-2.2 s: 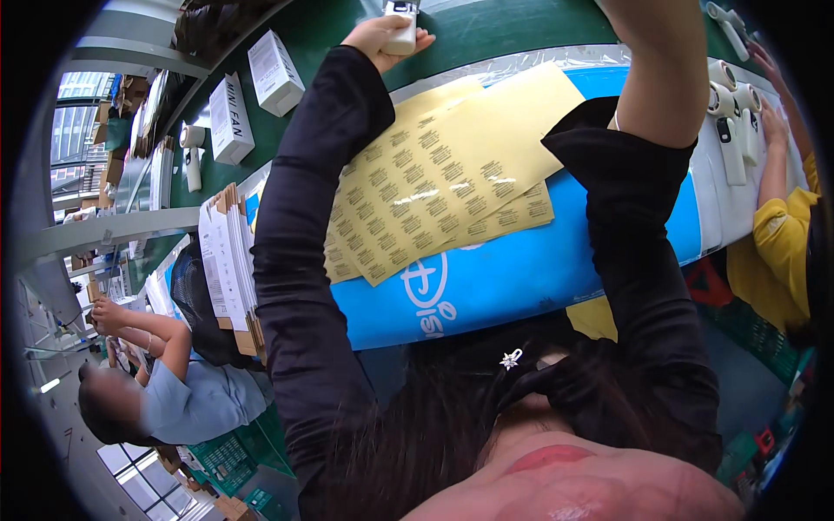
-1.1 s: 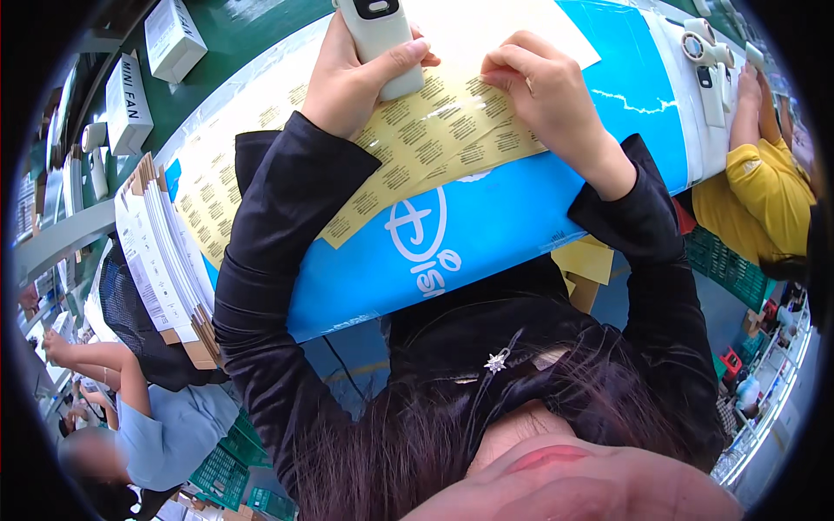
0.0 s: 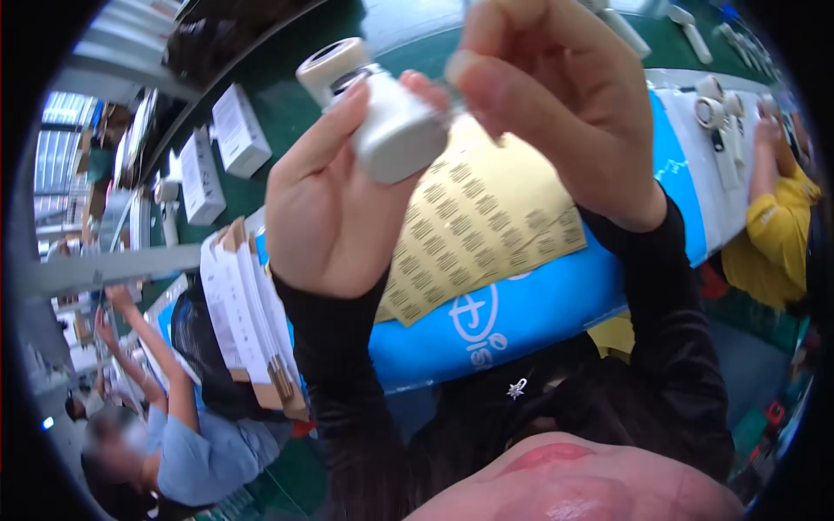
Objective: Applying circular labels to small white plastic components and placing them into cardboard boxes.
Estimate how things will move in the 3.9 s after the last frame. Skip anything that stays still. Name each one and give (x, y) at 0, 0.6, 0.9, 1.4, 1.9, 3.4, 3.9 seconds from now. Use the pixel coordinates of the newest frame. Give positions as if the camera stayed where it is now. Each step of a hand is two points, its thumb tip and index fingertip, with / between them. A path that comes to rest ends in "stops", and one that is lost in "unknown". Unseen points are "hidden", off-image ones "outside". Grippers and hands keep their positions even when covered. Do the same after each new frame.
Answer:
white handheld mini fan: (375, 111) (377, 123) (383, 123) (385, 123) (384, 93) (330, 106) (330, 106)
white handheld mini fan: hidden hidden hidden hidden (593, 38) (477, 147) (456, 148)
clear printed label: (456, 107) (424, 127) (423, 128) (422, 126) (416, 96) hidden hidden
left hand: (330, 101)/(388, 72) (364, 95)/(409, 93) (362, 97)/(410, 93) (365, 92)/(413, 88) (362, 81)/(389, 83) (467, 147)/(446, 117) (480, 156)/(455, 124)
right hand: (454, 78)/(472, 46) (422, 116)/(437, 87) (421, 115)/(435, 87) (417, 114)/(433, 87) (443, 76)/(447, 39) (532, 166)/(531, 157) (547, 205)/(545, 200)

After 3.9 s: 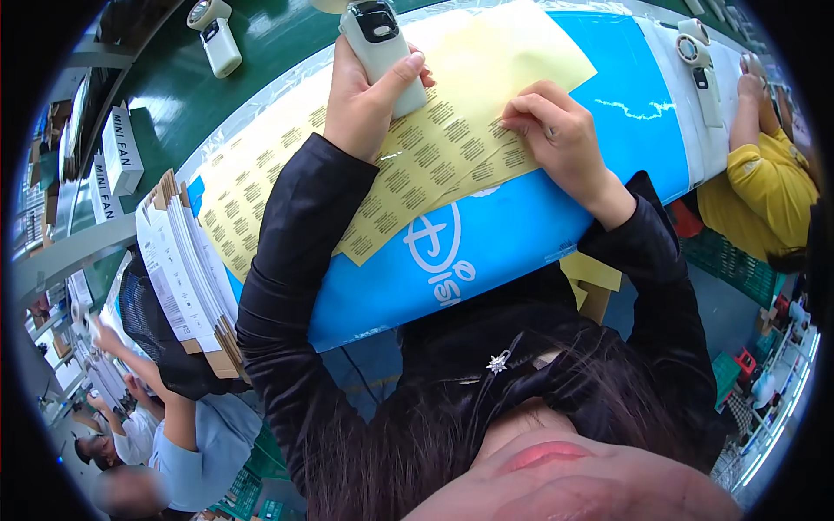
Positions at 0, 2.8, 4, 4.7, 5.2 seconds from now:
white handheld mini fan: (380, 43) hidden (149, 48) stops
right hand: (509, 121)/(506, 114) outside unknown

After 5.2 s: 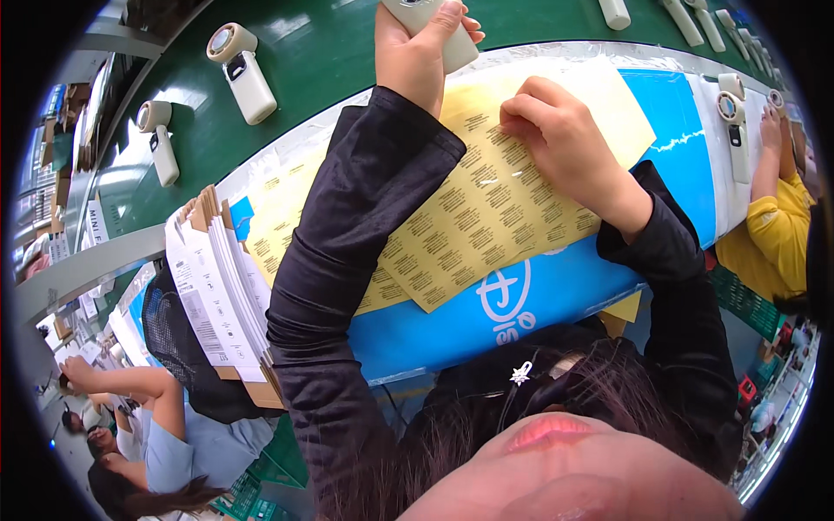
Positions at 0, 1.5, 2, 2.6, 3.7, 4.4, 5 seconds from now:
white handheld mini fan: (430, 20) hidden hidden (392, 41) (279, 53) stops
white handheld mini fan: hidden hidden hidden hidden (441, 13) (441, 35) (456, 24)
clear printed label: hidden (475, 84) (470, 79) (448, 38) hidden hidden hidden
right hand: (510, 121)/(508, 122) (494, 59)/(521, 6) (470, 64)/(495, 26) (459, 43)/outside (475, 17)/outside (527, 123)/(528, 117) (529, 123)/(531, 127)

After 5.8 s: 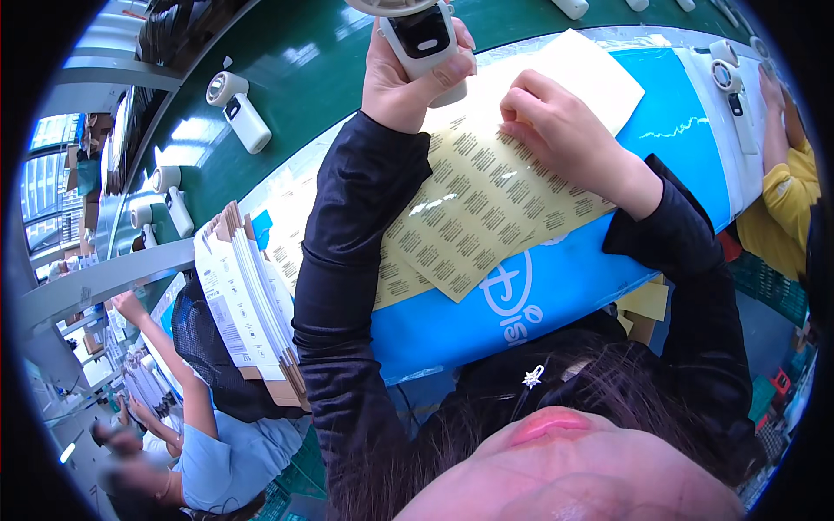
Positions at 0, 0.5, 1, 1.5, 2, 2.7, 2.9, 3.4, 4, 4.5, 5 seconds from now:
white handheld mini fan: (420, 35) outside hidden hidden (270, 50) (355, 82) (358, 85) (375, 78) (278, 71) (293, 76) (293, 76)
white handheld mini fan: hidden outside outside outside outside outside outside outside outside (440, 16) (499, 139)
yellow label sheet: (498, 172) (517, 165) (517, 161) (504, 177) stops
clear printed label: hidden hidden hidden hidden (430, 76) (404, 93) (400, 94) (419, 88) hidden hidden hidden
left hand: (470, 68)/(435, 1) (457, 71)/(429, 4) (445, 68)/(416, 6) (442, 61)/(408, 3) (293, 30)/(341, 12) (342, 47)/(389, 33) (349, 54)/(391, 38) (384, 42)/(417, 28) (306, 57)/(306, 60) (421, 12)/(401, 17) (484, 114)/(449, 76)
right hand: (509, 121)/(515, 118) (510, 127)/(509, 117) (506, 127)/(505, 117) (511, 157)/(518, 121) (453, 106)/(437, 33) (395, 86)/(413, 65) (392, 85)/(411, 64) (413, 84)/(441, 64) outside outside (528, 134)/(529, 136)

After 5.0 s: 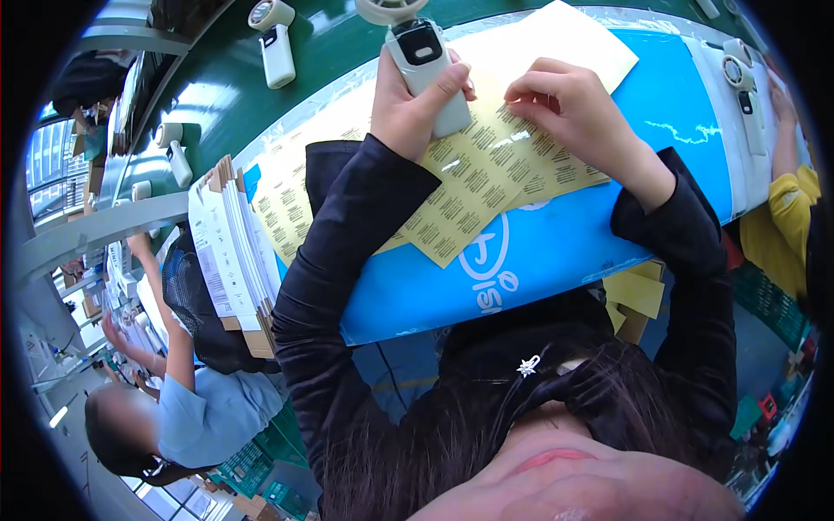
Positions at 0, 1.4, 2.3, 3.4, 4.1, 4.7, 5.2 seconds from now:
white handheld mini fan: (421, 59) hidden hidden (210, 84) stops
white handheld mini fan: outside outside hidden outside (441, 46) (431, 46) (348, 24)
clear printed label: hidden hidden hidden hidden hidden (554, 104) (369, 21)
right hand: (514, 99)/(516, 101) (356, 15)/outside (357, 37)/(387, 2) outside (538, 115)/(538, 116) (541, 101)/(548, 96) outside

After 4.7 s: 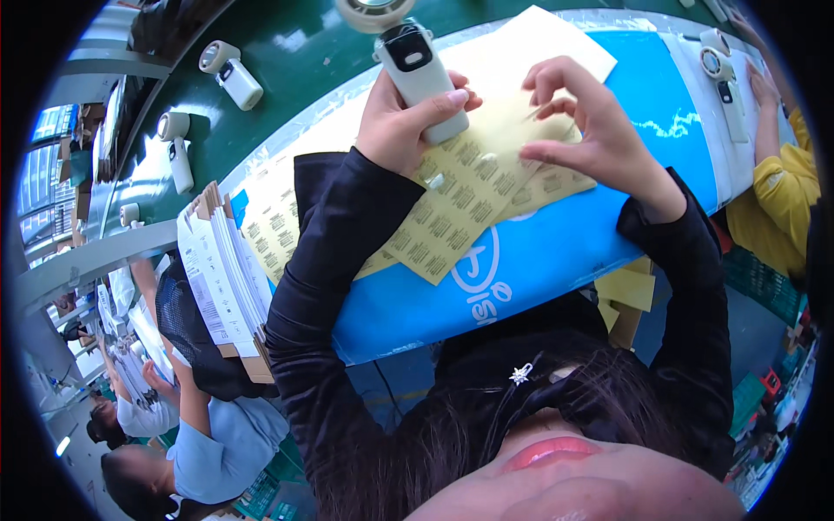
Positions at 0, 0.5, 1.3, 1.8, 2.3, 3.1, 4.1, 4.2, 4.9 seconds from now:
white handheld mini fan: (412, 63) (277, 59) hidden hidden (283, 25) (224, 81) stops
white handheld mini fan: hidden outside outside outside outside (460, 34) (456, 52) (454, 52) (279, 27)
clear printed label: (537, 115) (355, 51) (354, 55) (378, 65) hidden hidden hidden hidden hidden
clear printed label: hidden hidden hidden hidden hidden hidden (522, 155) (528, 159) (342, 2)
left hand: (462, 85)/(441, 54) (272, 10)/outside unknown
right hand: (524, 113)/(531, 107) (356, 11)/outside (348, 32)/outside (382, 29)/outside unknown

